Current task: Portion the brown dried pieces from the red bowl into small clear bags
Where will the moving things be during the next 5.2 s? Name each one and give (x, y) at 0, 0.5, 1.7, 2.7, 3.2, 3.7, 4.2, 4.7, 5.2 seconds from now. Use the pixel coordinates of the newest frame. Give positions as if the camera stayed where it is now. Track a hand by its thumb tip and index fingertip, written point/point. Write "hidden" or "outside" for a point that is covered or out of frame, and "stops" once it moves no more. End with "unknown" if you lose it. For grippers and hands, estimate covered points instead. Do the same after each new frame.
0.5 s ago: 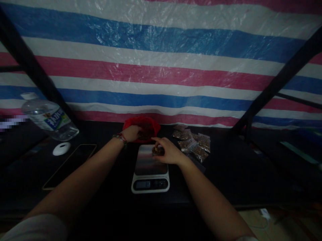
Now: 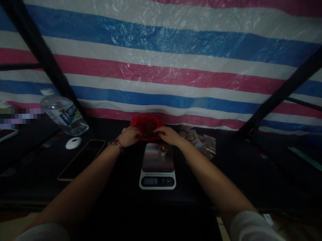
red plastic bowl: (147, 127) (153, 125) stops
handful of brown dried pieces: hidden hidden hidden (150, 135) (147, 156) (147, 157) (150, 156) stops
left hand: (138, 137)/(143, 136) (143, 136)/(147, 136) (146, 138)/(151, 138) (143, 139)/(146, 129) (146, 166)/(156, 139) (148, 163)/(157, 138) (151, 160)/(158, 138) (148, 141)/(153, 135) (147, 139)/(149, 141)
right hand: (161, 135)/(154, 133) (162, 131)/(162, 131) (149, 134)/(148, 133) (149, 139)/(146, 139) (147, 156)/(146, 155) (148, 158)/(146, 156) (154, 148)/(152, 148) (191, 168)/(191, 160) (197, 168)/(195, 166)

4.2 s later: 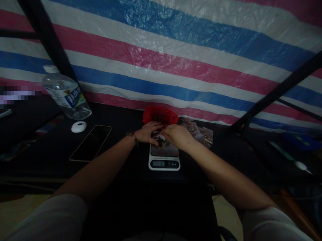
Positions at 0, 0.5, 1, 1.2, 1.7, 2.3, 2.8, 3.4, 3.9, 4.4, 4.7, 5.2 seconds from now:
small clear zip bag: hidden (194, 149) (197, 150) (198, 136) (163, 123) (159, 108) (159, 123) stops
left hand: (157, 146)/(164, 127) (156, 128)/(159, 123) (155, 127)/(156, 129) (155, 124)/(158, 122) (158, 123)/(160, 118) (158, 114)/(159, 115) (162, 126)/(162, 128) (163, 129)/(163, 130) (164, 130)/(163, 133) (163, 129)/(161, 133) (162, 129)/(159, 133) (164, 134)/(164, 133)
right hand: (164, 135)/(161, 134) (193, 154)/(192, 147) (198, 154)/(195, 153) (199, 138)/(196, 137) (167, 121)/(161, 123) (173, 122)/(170, 118) (162, 130)/(161, 124) (166, 129)/(162, 125) (164, 129)/(162, 128) (166, 128)/(166, 130) (168, 128)/(165, 126) (165, 130)/(160, 127)

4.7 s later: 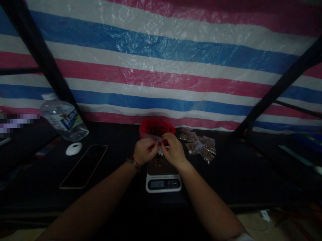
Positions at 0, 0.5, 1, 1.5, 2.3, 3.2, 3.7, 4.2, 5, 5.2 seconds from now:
small clear cup: hidden hidden hidden (167, 153) (168, 144) (165, 143) (169, 145) (179, 140) stops
small clear zip bag: (156, 140) (156, 138) (155, 145) (152, 139) (160, 148) (161, 147) (159, 144) (143, 133) (148, 136) (148, 136)
left hand: (158, 144)/(155, 149) (161, 150)/(160, 149) (159, 152)/(162, 137) (157, 144)/(155, 131) (166, 155)/(165, 140) (166, 152)/(166, 138) (162, 148)/(162, 135) (148, 135)/(143, 125) (152, 138)/(151, 129) (153, 138)/(152, 130)
right hand: (164, 143)/(160, 140) (161, 145)/(156, 142) (157, 148)/(156, 143) (168, 155)/(166, 140) (166, 151)/(168, 136) (167, 148)/(166, 139) (168, 148)/(166, 137) (178, 145)/(178, 138) (151, 163)/(147, 160) (154, 162)/(150, 161)

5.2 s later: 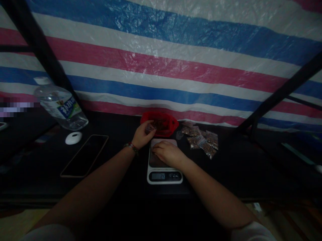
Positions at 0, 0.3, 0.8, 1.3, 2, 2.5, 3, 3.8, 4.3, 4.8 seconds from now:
small clear zip bag: (150, 128) (150, 128) (153, 133) (153, 134) (154, 137) (154, 137) (154, 133) (154, 132) (156, 134) (157, 135)
left hand: (155, 130)/(154, 122) (155, 130)/(154, 122) (156, 137)/(158, 126) (157, 139)/(160, 128) (158, 142)/(162, 132) (157, 140)/(161, 131) (157, 136)/(159, 124) (158, 136)/(160, 125) (160, 140)/(162, 127) (160, 140)/(162, 128)
right hand: (155, 154)/(152, 153) (159, 152)/(155, 148) (163, 152)/(158, 149) (165, 148)/(161, 148) (158, 137)/(154, 135) (153, 137)/(151, 135) (164, 137)/(159, 135) (165, 148)/(162, 149) (166, 138)/(163, 138) (165, 134)/(161, 133)

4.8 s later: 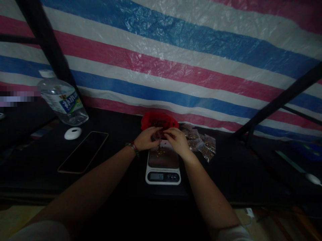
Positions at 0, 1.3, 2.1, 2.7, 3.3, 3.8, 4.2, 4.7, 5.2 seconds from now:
handful of brown dried pieces: (160, 151) (158, 151) (162, 143) hidden hidden hidden hidden hidden hidden
right hand: (166, 135)/(162, 133) (156, 152)/(155, 150) (163, 142)/(159, 143) (158, 138)/(157, 137) (163, 142)/(160, 143) (162, 154)/(159, 152) (162, 149)/(159, 150) (164, 148)/(161, 150) (161, 138)/(156, 140)

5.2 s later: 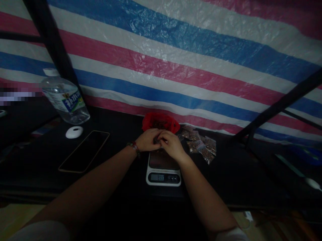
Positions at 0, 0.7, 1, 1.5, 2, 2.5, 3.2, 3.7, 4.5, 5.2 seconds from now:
small clear zip bag: (157, 139) (154, 131) (154, 131) (155, 131) (159, 137) (159, 136) (158, 135) (161, 141) (164, 137) (166, 139)
left hand: (162, 144)/(166, 135) (158, 134)/(159, 124) (158, 134)/(159, 124) (158, 135)/(160, 125) (160, 141)/(165, 130) (162, 141)/(164, 128) (161, 141)/(161, 126) (163, 144)/(167, 128) (164, 143)/(164, 140) (162, 134)/(162, 133)
right hand: (162, 139)/(157, 140) (157, 153)/(155, 151) (161, 149)/(158, 151) (163, 151)/(160, 152) (163, 140)/(160, 140) (167, 136)/(161, 134) (164, 141)/(163, 142) (159, 141)/(158, 142) (169, 133)/(167, 134) (171, 132)/(170, 133)

